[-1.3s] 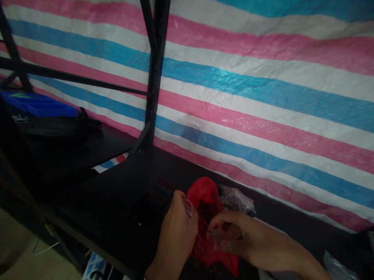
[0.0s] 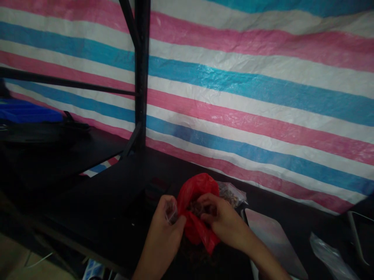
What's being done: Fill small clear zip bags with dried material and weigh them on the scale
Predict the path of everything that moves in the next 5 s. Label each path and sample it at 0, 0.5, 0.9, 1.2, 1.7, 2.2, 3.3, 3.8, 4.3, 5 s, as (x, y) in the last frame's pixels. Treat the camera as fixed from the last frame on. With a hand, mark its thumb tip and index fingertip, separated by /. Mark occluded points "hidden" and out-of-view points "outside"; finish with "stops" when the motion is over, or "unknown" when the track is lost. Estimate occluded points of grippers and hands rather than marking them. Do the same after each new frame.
small clear zip bag: (171, 214) (183, 212) (183, 213) (179, 211) (182, 200) (174, 197) (181, 196) (177, 196) (183, 200) (175, 190)
small clear scoop cup: (199, 208) (192, 205) (197, 200) (205, 203) (202, 202) (212, 217) (203, 209) (203, 205) (202, 206) (207, 199)
left hand: (183, 214)/(177, 211) (189, 211)/(191, 205) (189, 205)/(189, 204) (188, 207)/(183, 209) (190, 199)/(184, 198) (186, 190)/(177, 194) (193, 200)/(187, 193) (186, 196)/(180, 194) (189, 204)/(188, 198) (189, 185)/(181, 186)
right hand: (202, 218)/(195, 206) (198, 214)/(182, 206) (203, 206)/(189, 199) (214, 206)/(203, 203) (212, 207)/(200, 199) (221, 226)/(203, 217) (210, 217)/(199, 207) (213, 212)/(202, 202) (209, 213)/(199, 203) (209, 203)/(205, 194)

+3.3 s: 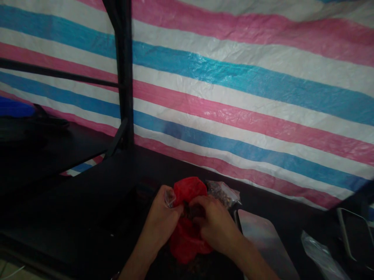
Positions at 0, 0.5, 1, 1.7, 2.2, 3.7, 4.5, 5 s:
small clear zip bag: (169, 200) (165, 200) (172, 203) (162, 194) (179, 203) (173, 226) (174, 233) (161, 246)
small clear scoop cup: (194, 212) (194, 208) (194, 208) (198, 202) (186, 196) (224, 187) (205, 207) (198, 208)
red plastic bag of dried material: (189, 219) (187, 217) (188, 221) (189, 217) (189, 227) (189, 227) (192, 207) (186, 205)
left hand: (183, 204)/(176, 196) (175, 199)/(169, 197) (178, 208)/(178, 201) (177, 187)/(170, 189) (186, 197)/(189, 191) (171, 227)/(183, 211) (173, 231)/(179, 215) (174, 220)/(168, 218)
right hand: (201, 221)/(190, 210) (205, 215)/(193, 205) (200, 216)/(190, 205) (200, 207)/(196, 196) (197, 201)/(174, 190) (217, 184)/(213, 190) (210, 212)/(202, 203) (197, 201)/(193, 199)

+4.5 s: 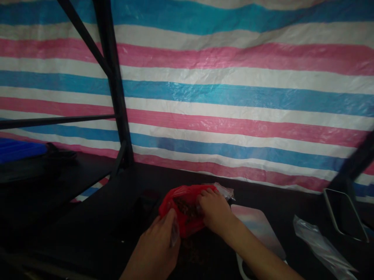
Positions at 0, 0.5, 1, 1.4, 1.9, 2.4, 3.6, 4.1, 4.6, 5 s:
small clear zip bag: (174, 233) (162, 242) (160, 237) (157, 237) (157, 238) (144, 233) (188, 225) (192, 215) (225, 215) (243, 224)
small clear scoop cup: (200, 208) (194, 210) (188, 212) (184, 213) (186, 214) (199, 202) (206, 204) (197, 210) (188, 215) (188, 215)
red plastic bag of dried material: (187, 208) (180, 207) (179, 209) (178, 211) (180, 214) (176, 213) stops
left hand: (173, 231)/(179, 219) (171, 221)/(166, 221) (168, 216)/(164, 214) (166, 217)/(161, 217) (166, 216)/(162, 217) (165, 219)/(158, 220) (202, 216)/(197, 216) (197, 220)/(188, 195) (224, 219)/(220, 196) (241, 206)/(237, 205)
right hand: (204, 211)/(197, 204) (192, 203)/(189, 203) (191, 217)/(183, 208) (190, 218)/(180, 215) (191, 219)/(180, 211) (201, 207)/(193, 200) (206, 215)/(199, 200) (201, 224)/(196, 211) (236, 229)/(231, 224) (253, 208)/(246, 212)

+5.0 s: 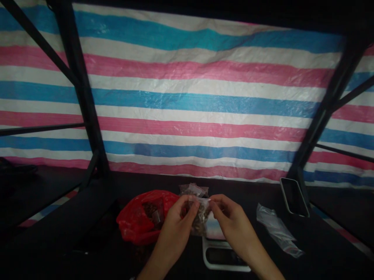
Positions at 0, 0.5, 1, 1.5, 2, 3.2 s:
small clear zip bag: (200, 215) (202, 220) (201, 218) (212, 219) (209, 214) (213, 219)
left hand: (199, 200)/(200, 200) (204, 201)/(204, 207) (202, 202)/(204, 206) (213, 203)/(215, 208) (206, 198)/(207, 203) (210, 207)/(211, 211)

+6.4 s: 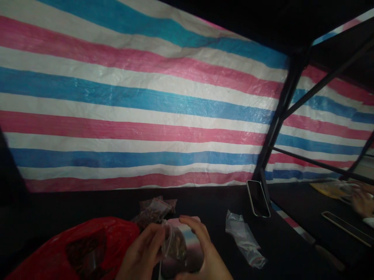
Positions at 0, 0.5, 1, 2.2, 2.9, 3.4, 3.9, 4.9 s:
small clear zip bag: (174, 245) (194, 224) (197, 221) (188, 241) (186, 238) (164, 234) (82, 245) (90, 243)
left hand: (167, 227)/(167, 234) (154, 227)/(158, 233) (145, 234)/(149, 238) (141, 232)/(139, 234) (138, 228)/(139, 231) (60, 224)/(65, 229) outside/(18, 245) outside/(29, 244)
right hand: (169, 273)/(178, 225) (190, 232)/(198, 211) (195, 233)/(196, 217) (235, 217)/(236, 212) (195, 237)/(194, 219) (165, 238)/(165, 221) (99, 242)/(87, 236) (104, 241)/(95, 227)

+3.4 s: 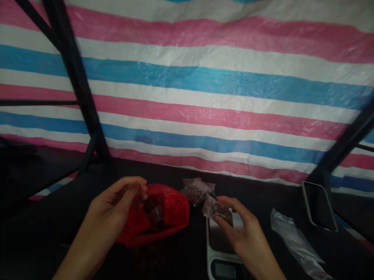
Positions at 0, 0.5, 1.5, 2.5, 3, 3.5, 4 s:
small clear zip bag: (218, 211) (156, 199) (161, 199) (201, 214) (224, 210) (224, 217) (223, 221)
left hand: (146, 180)/(146, 185) (113, 185)/(122, 187) (116, 187)/(127, 189) (201, 211)/(202, 193) (224, 210)/(218, 193) (224, 200)/(220, 205) (224, 203)/(224, 208)
right hand: (214, 214)/(213, 200) (162, 201)/(154, 194) (164, 201)/(158, 189) (207, 218)/(208, 199) (236, 208)/(230, 211) (233, 207)/(226, 214) (229, 208)/(224, 217)

